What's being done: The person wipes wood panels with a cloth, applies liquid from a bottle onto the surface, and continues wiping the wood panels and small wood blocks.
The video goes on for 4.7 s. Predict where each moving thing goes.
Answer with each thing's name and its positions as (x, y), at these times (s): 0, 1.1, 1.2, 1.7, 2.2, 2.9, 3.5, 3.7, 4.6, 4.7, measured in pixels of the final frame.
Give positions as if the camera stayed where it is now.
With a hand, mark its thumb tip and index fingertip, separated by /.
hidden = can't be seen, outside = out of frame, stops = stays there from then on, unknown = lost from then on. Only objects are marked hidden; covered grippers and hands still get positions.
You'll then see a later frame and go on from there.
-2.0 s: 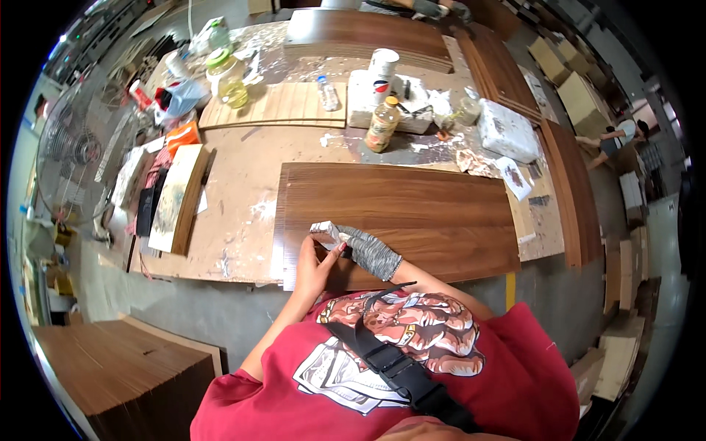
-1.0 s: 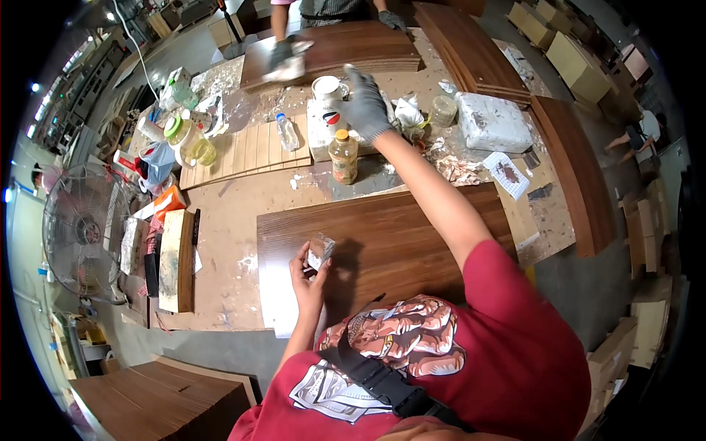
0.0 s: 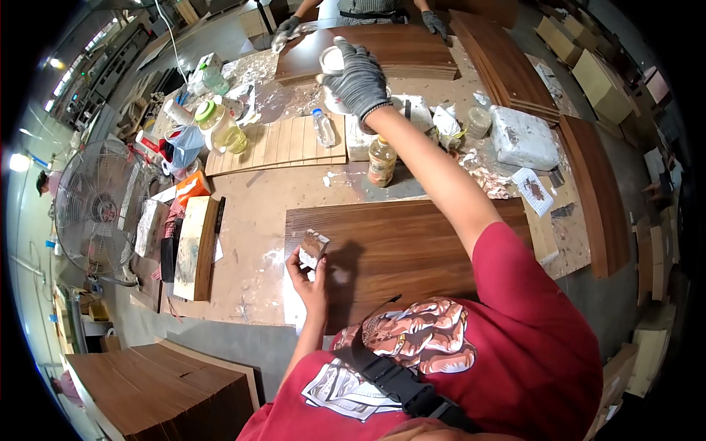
small white pad smeared with brown filler: (312, 248) (332, 163) (337, 160) (338, 156) (336, 156) (340, 160) stops
stack of white Pepsi paper cups: (335, 78) (320, 173) stops
thin metal putty blade: (393, 132) (393, 132) (393, 132) (393, 132) (393, 132) (381, 114) (380, 113) (383, 116) (348, 156) (345, 157)
left hand: (324, 258)/(301, 246) (338, 178)/(319, 158) (340, 177)/(322, 155) (342, 175)/(323, 153) (341, 174)/(320, 156) (342, 177)/(324, 158) (341, 177)/(322, 160) stops
right hand: (321, 86)/(339, 50) (402, 125)/(399, 119) (403, 127)/(404, 121) (389, 123)/(400, 108) (405, 98)/(410, 99) (377, 107)/(384, 108) (393, 108)/(389, 110) (393, 108)/(391, 114) (365, 168)/(357, 155) (364, 168)/(355, 157)

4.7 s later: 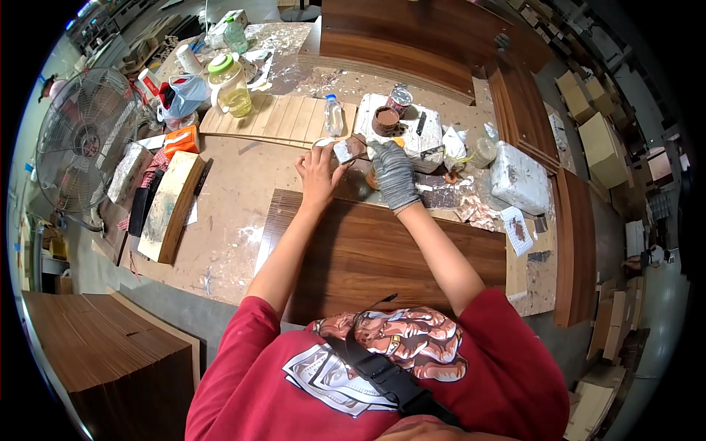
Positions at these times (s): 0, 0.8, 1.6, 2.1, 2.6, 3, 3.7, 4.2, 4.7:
thin metal putty blade: (362, 142) (364, 153) (369, 157) (371, 151) (373, 155) (365, 156) (364, 156) (364, 162) (376, 155)
right hand: (376, 159)/(370, 145) (377, 170)/(369, 155) (386, 154)/(378, 151) (385, 154)/(379, 150) (385, 155)/(377, 155) (373, 172)/(367, 159) (375, 171)/(368, 157) (371, 177)/(366, 162) (386, 155)/(380, 151)

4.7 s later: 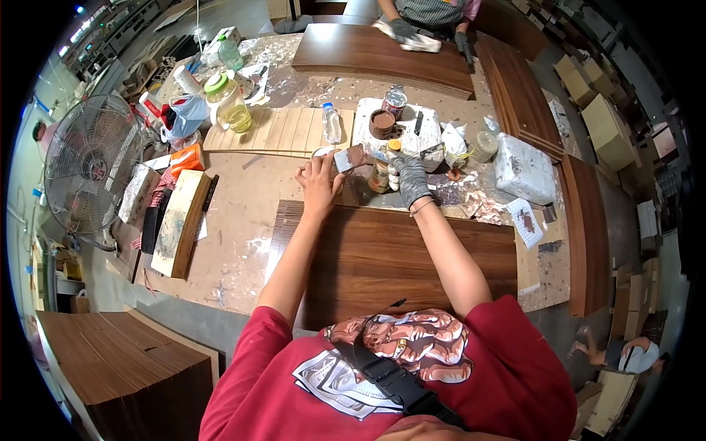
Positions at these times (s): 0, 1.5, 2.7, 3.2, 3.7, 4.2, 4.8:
thin metal putty blade: (376, 155) (369, 157) (365, 171) (369, 164) (380, 155) (369, 168) (380, 144)
right hand: (387, 155)/(381, 153) (377, 175)/(369, 160) (373, 188)/(365, 176) (382, 166)/(376, 165) (389, 155)/(382, 151) (378, 184)/(369, 169) (406, 181)/(406, 165)

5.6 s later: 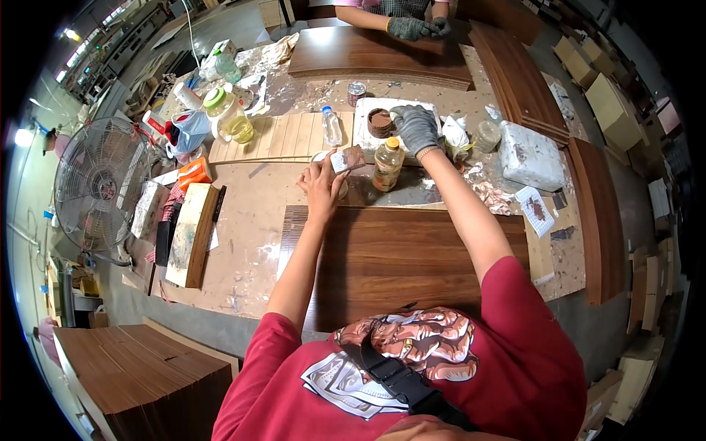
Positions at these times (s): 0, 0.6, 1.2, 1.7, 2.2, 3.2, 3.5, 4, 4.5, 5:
small white pad smeared with brown filler: (347, 159) (347, 160) (347, 159) (347, 158) (348, 161) (346, 161) (345, 161) (335, 154) (307, 151) (327, 238)
stack of white Pepsi paper cups: (328, 166) (328, 166) (328, 166) (328, 166) (328, 166) (328, 166) (328, 166) (328, 166) (332, 181) (398, 98)
thin metal putty blade: (392, 115) (389, 115) (387, 114) (367, 154) (365, 167) (371, 153) (368, 171) (396, 137) (408, 142) (408, 142)
left hand: (344, 174)/(332, 151) (343, 175)/(333, 151) (343, 175)/(332, 151) (343, 175)/(333, 151) (342, 176)/(333, 152) (340, 176)/(331, 154) (341, 175)/(327, 155) (335, 168)/(323, 152) (306, 165)/(315, 158) (327, 253)/(315, 233)
right hand: (394, 114)/(394, 112) (389, 114)/(393, 115) (402, 116)/(397, 118) (381, 171)/(372, 159) (374, 178)/(363, 168) (382, 161)/(378, 152) (375, 181)/(369, 175) (409, 145)/(412, 138) (323, 184)/(329, 152) (404, 81)/(426, 57)

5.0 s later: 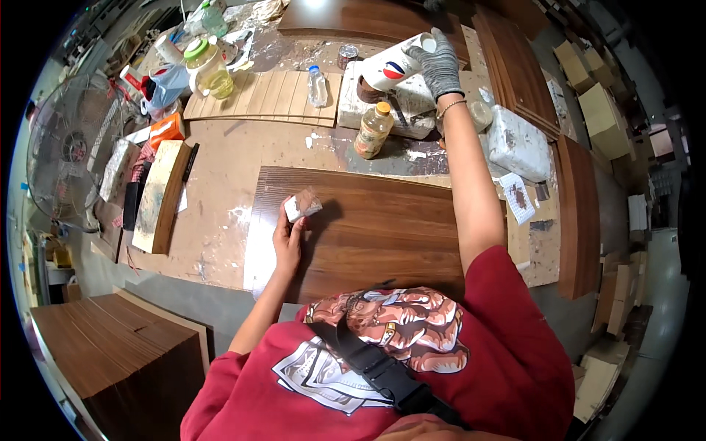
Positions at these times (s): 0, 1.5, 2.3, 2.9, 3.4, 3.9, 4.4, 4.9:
small white pad smeared with brown filler: (302, 204) (294, 209) (283, 168) (268, 264) (269, 278) (281, 170) (294, 223) (317, 259)
stack of white Pepsi paper cups: (395, 64) (383, 74) stops
stained white wiping cloth: (492, 190) (492, 190) (492, 190) (492, 190) (492, 190) (492, 190) (492, 190) (470, 174)
left hand: (301, 220)/(289, 199) (305, 223)/(299, 212) (339, 253)/(332, 230) (344, 251)/(344, 228) (349, 251)/(347, 227) (342, 255)/(339, 232) (311, 243)/(289, 219) (321, 277)/(304, 254)
right hand: (403, 48)/(431, 28) (298, 210)/(291, 201) (286, 174)/(283, 163) (277, 275)/(267, 262) (278, 288)/(270, 276) (284, 177)/(282, 165) (296, 222)/(289, 214) (479, 165)/(485, 164)

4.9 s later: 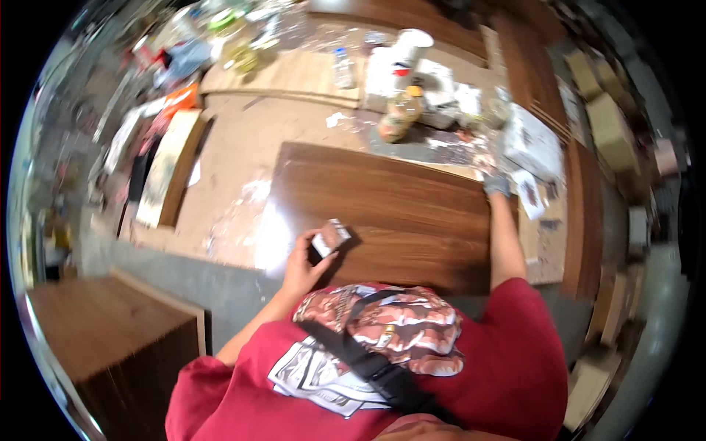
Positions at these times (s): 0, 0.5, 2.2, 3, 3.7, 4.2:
small white pad smeared with brown filler: (330, 237) (304, 270) (311, 273) (316, 279) stops
stained white wiping cloth: (487, 165) (318, 163) (274, 205) (268, 246) (289, 153) (290, 157)
left hand: (333, 256)/(317, 231) (311, 289)/(292, 265) (314, 290)/(296, 266) (315, 295)/(306, 269) (317, 292)/(304, 269) (318, 288)/(304, 266)
right hand: (495, 157)/(501, 156) (330, 173)/(328, 161) (278, 215)/(273, 209) (280, 251)/(272, 246) (300, 156)/(295, 151) (292, 151)/(287, 148)

